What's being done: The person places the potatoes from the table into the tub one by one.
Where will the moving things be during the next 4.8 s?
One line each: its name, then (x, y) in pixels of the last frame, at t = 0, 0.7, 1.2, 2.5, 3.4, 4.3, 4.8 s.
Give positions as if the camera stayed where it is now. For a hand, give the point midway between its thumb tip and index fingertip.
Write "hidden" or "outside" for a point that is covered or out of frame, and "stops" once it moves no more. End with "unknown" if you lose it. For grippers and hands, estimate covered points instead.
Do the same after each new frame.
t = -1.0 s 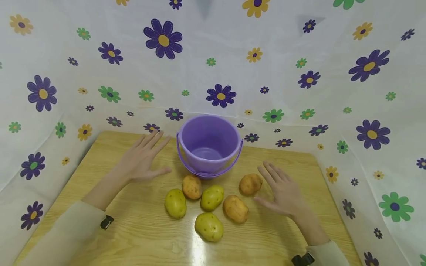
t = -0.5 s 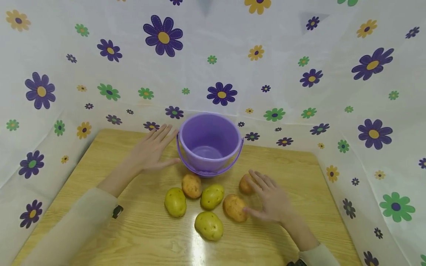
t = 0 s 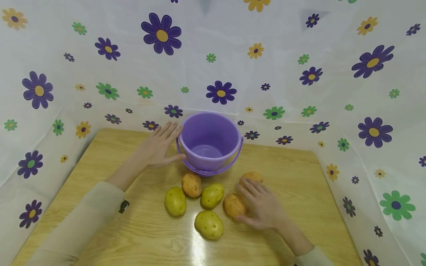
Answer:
large orange-brown potato: (234, 207) (234, 207) (234, 207) (235, 204) (240, 193) (237, 178) (233, 168)
right hand: (236, 199) (232, 205) (231, 206) (232, 201) (236, 191) (233, 176) (229, 168)

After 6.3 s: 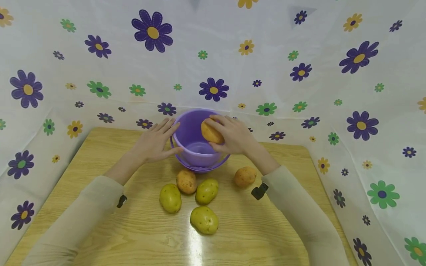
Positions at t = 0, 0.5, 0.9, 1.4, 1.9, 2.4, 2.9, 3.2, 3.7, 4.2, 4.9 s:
large orange-brown potato: (212, 132) (206, 131) (203, 134) (197, 151) stops
right hand: (209, 133) (203, 132) (199, 135) (199, 135) (202, 135) (211, 138) (221, 145) (227, 152) (236, 162) (240, 169) (241, 173)

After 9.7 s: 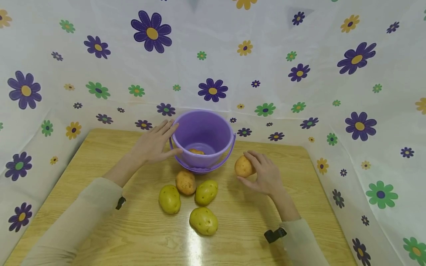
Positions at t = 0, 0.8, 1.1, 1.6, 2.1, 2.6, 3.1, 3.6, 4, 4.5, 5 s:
round orange-brown potato: (244, 166) (244, 155) (242, 152) (236, 146) (229, 142) (221, 138) (217, 135) (209, 133) (206, 134) (204, 136) (199, 143)
right hand: (242, 164) (241, 154) (239, 150) (233, 145) (226, 142) (218, 137) (213, 136) (206, 134) (203, 134) (202, 137) (199, 136)

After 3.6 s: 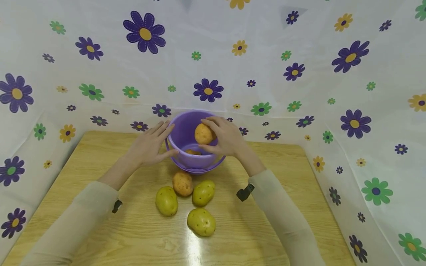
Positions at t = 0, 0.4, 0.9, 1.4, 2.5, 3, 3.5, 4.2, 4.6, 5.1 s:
round orange-brown potato: (205, 134) (201, 135) (199, 137) (194, 144) stops
right hand: (202, 134) (199, 135) (198, 138) (195, 137) (198, 135) (203, 142) (206, 147) (210, 159) (211, 170) (208, 188)

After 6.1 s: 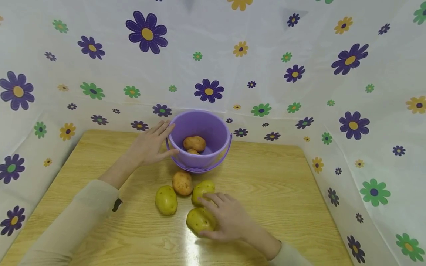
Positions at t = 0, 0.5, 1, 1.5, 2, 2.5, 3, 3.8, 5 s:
yellow-green potato: (200, 222) (200, 222) (200, 222) (200, 222) (198, 222) (198, 223) (199, 224) (198, 216) (205, 191)
right hand: (200, 213) (199, 216) (197, 220) (197, 221) (195, 221) (196, 222) (197, 223) (197, 215) (205, 191)

